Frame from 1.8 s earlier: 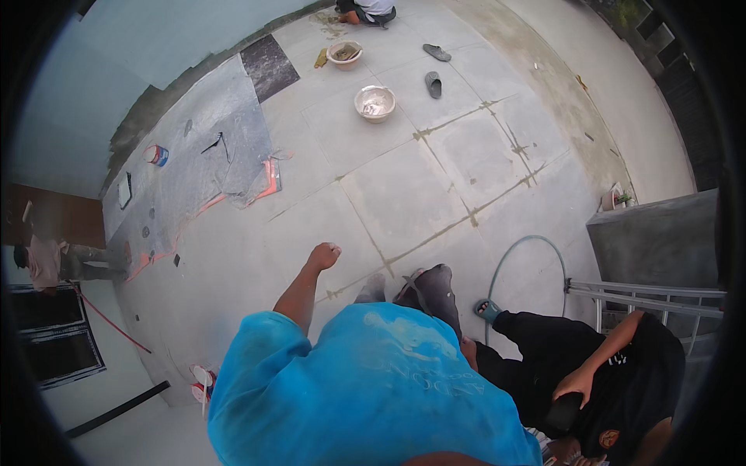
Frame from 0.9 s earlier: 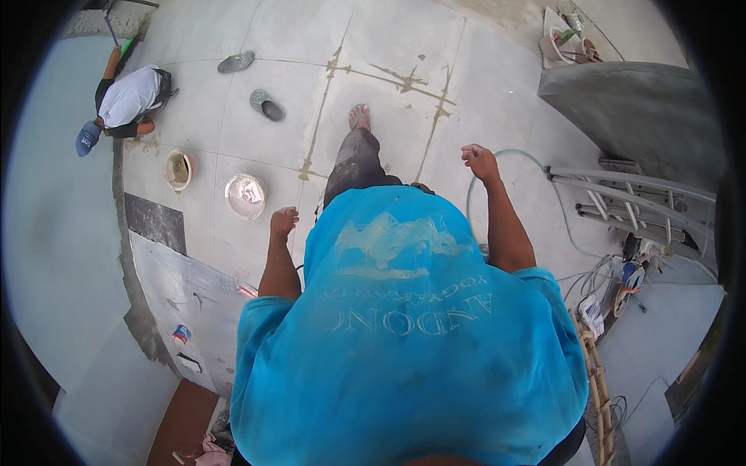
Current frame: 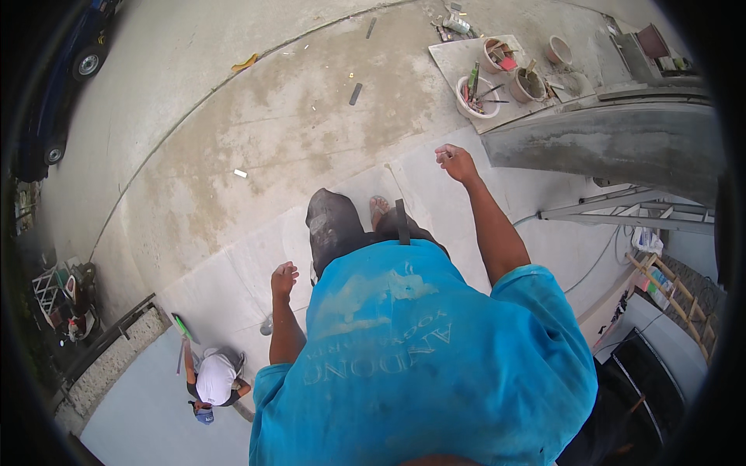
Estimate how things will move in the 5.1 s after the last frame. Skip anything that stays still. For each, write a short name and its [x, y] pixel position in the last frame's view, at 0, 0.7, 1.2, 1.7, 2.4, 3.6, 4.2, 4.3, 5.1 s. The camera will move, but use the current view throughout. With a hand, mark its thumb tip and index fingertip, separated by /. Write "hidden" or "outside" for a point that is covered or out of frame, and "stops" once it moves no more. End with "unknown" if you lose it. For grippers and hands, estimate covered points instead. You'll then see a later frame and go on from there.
red plastic plastering float: [508, 64] [508, 64] [508, 64] [508, 64] [508, 64] [508, 64] [508, 64] [508, 64] [488, 63]
left hand: [290, 265]/[292, 263] [266, 17]/[268, 22] outside outside outside [573, 37]/[572, 39] [567, 59]/[563, 63] [567, 59]/[564, 61] [596, 70]/[598, 75]
right hand: [440, 159]/[436, 156] [411, 137]/[409, 143] outside outside outside [541, 2]/[538, 3] [552, 53]/[553, 55] [552, 56]/[553, 59] [486, 63]/[485, 66]

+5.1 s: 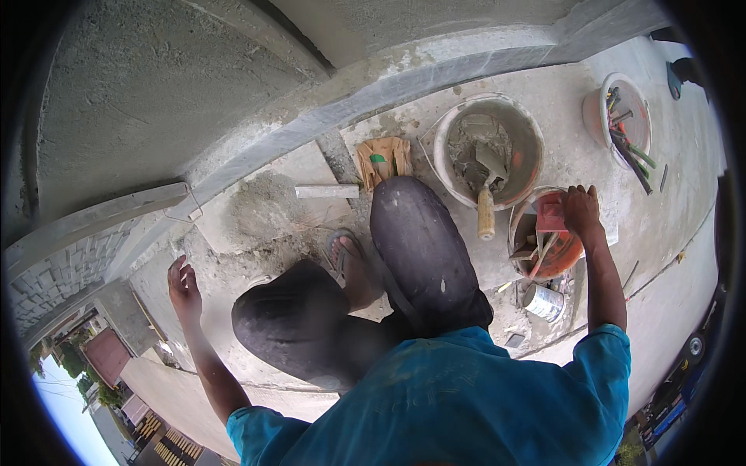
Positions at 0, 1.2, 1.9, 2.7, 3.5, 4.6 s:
red plastic plastering float: [552, 214] [584, 269] [576, 223] [492, 144] [359, 56] [349, 51]
left hand: [189, 271]/[185, 257] [358, 195]/[359, 180] [340, 225]/[344, 210] [358, 268]/[356, 249] [310, 301]/[305, 280] [307, 310]/[301, 286]
right hand: [572, 210]/[565, 204] [594, 270]/[598, 249] [587, 222]/[590, 202] [486, 131]/[495, 128] [383, 69]/[345, 68] [378, 65]/[352, 52]

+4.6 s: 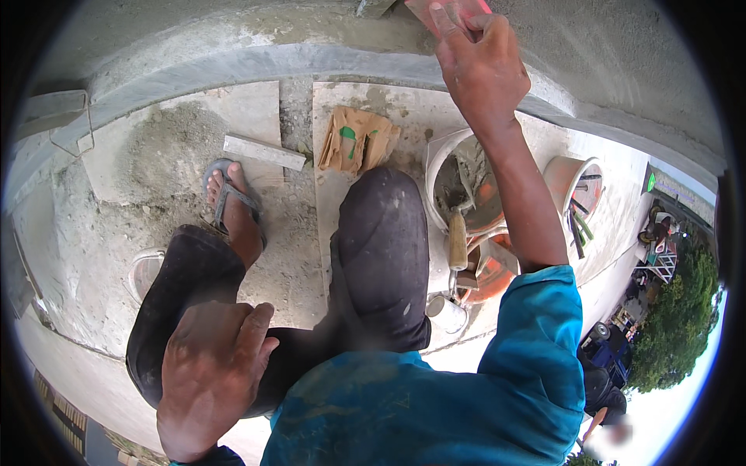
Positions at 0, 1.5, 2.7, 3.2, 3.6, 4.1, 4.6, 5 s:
red plastic plastering float: [450, 12] [465, 28] [482, 42] [475, 36] [504, 43] [506, 37] outside outside
left hand: [271, 349]/[264, 315] [264, 341]/[258, 309] [258, 339]/[251, 306] [258, 334]/[252, 303] [259, 331]/[254, 302] [252, 328]/[250, 300] [255, 325]/[249, 297] [248, 323]/[244, 293]
right hand: [450, 45]/[440, 13] [467, 58]/[447, 27] [463, 61]/[443, 33] [444, 49]/[430, 22] [471, 57]/[450, 27] [487, 56]/[466, 23] [475, 13]/outside [484, 16]/outside

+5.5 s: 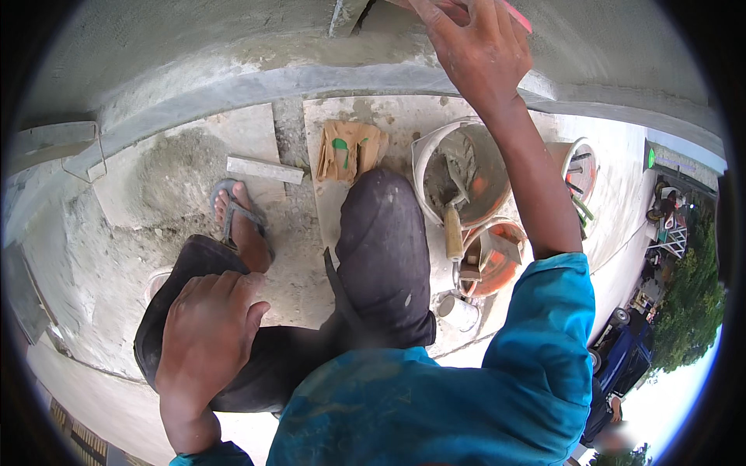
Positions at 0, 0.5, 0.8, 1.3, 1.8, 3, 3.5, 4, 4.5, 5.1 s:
red plastic plastering float: [466, 9] [451, 3] outside outside [470, 24] [499, 41] [496, 14] [478, 38] outside outside
left hand: [262, 308]/[255, 283] [255, 299]/[254, 273] [247, 288]/[245, 265] [252, 280]/[250, 257] [247, 272]/[248, 251] [249, 259]/[246, 241] [247, 258]/[244, 241] [243, 258]/[242, 238] stops
right hand: [437, 11]/outside [438, 22]/outside [459, 9]/outside [444, 6]/outside [443, 39]/[425, 18] [536, 19]/outside outside [506, 16]/outside outside outside

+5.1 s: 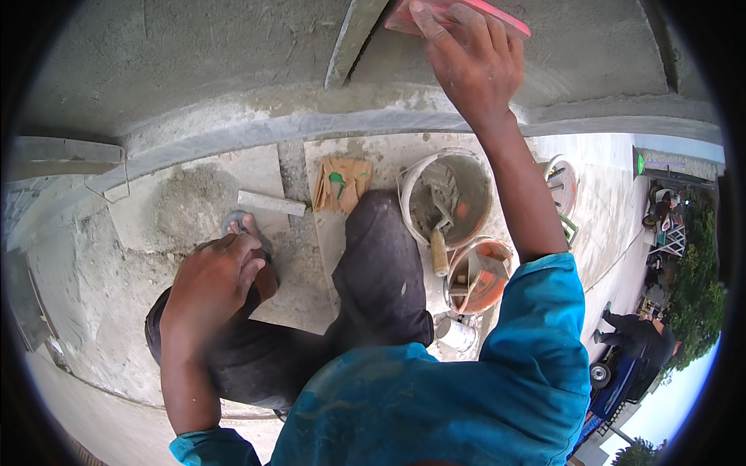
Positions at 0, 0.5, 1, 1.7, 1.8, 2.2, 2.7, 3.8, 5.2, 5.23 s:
red plastic plastering float: [457, 16] [432, 14] [435, 17] [435, 16] [440, 51] outside outside outside [484, 274] [482, 279]
left hand: [254, 264]/[253, 248] [253, 265]/[251, 250] [249, 262]/[250, 246] [251, 254]/[252, 241] [256, 256]/[254, 244] [250, 251]/[248, 242] [248, 251]/[246, 238] [242, 247]/[242, 237] [285, 260]/[284, 245] [295, 260]/[293, 246]
right hand: [446, 26]/[428, 2] [440, 6]/outside [433, 16]/[463, 3] [424, 25]/[445, 9] [433, 56]/[453, 43] outside unknown

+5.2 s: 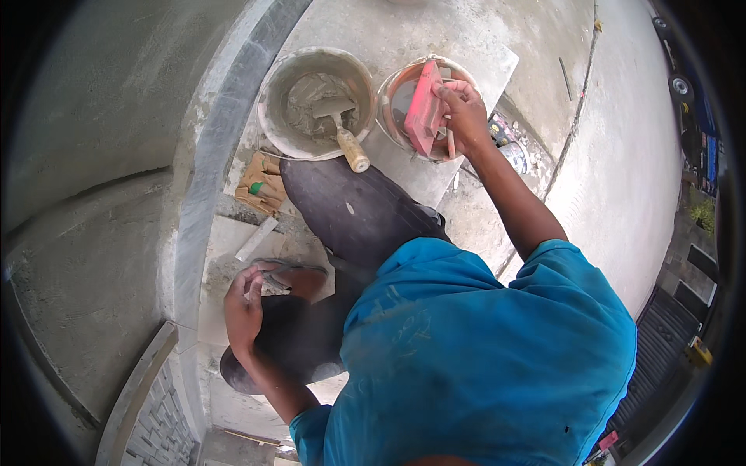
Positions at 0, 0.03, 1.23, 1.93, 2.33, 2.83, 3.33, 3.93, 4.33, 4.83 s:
gray wooden plastering float: hidden hidden [475, 89] [345, 117] [362, 114] [417, 117] [399, 106] [445, 104] [389, 81] [74, 220]
brush with orange handle: [450, 142] [450, 142] [450, 142] [450, 142] [462, 108] [504, 129] [476, 109] [490, 121] [474, 98] hidden
left hand: [256, 279]/[254, 269] [260, 273]/[257, 264] [377, 185]/[378, 177] [343, 122]/[326, 102] [364, 134]/[354, 118] [400, 129]/[407, 104] [395, 119]/[386, 95] [434, 118]/[433, 96] [392, 108]/[372, 73] [89, 225]/[62, 222]
right hand: [429, 89]/[431, 90] [435, 88]/[436, 90] [505, 104]/[507, 106] [448, 127]/[459, 115] [452, 104]/[459, 101] [473, 129]/[482, 125] [459, 106]/[463, 101] [487, 109]/[489, 106] [479, 98]/[480, 86] [344, 175]/[333, 174]

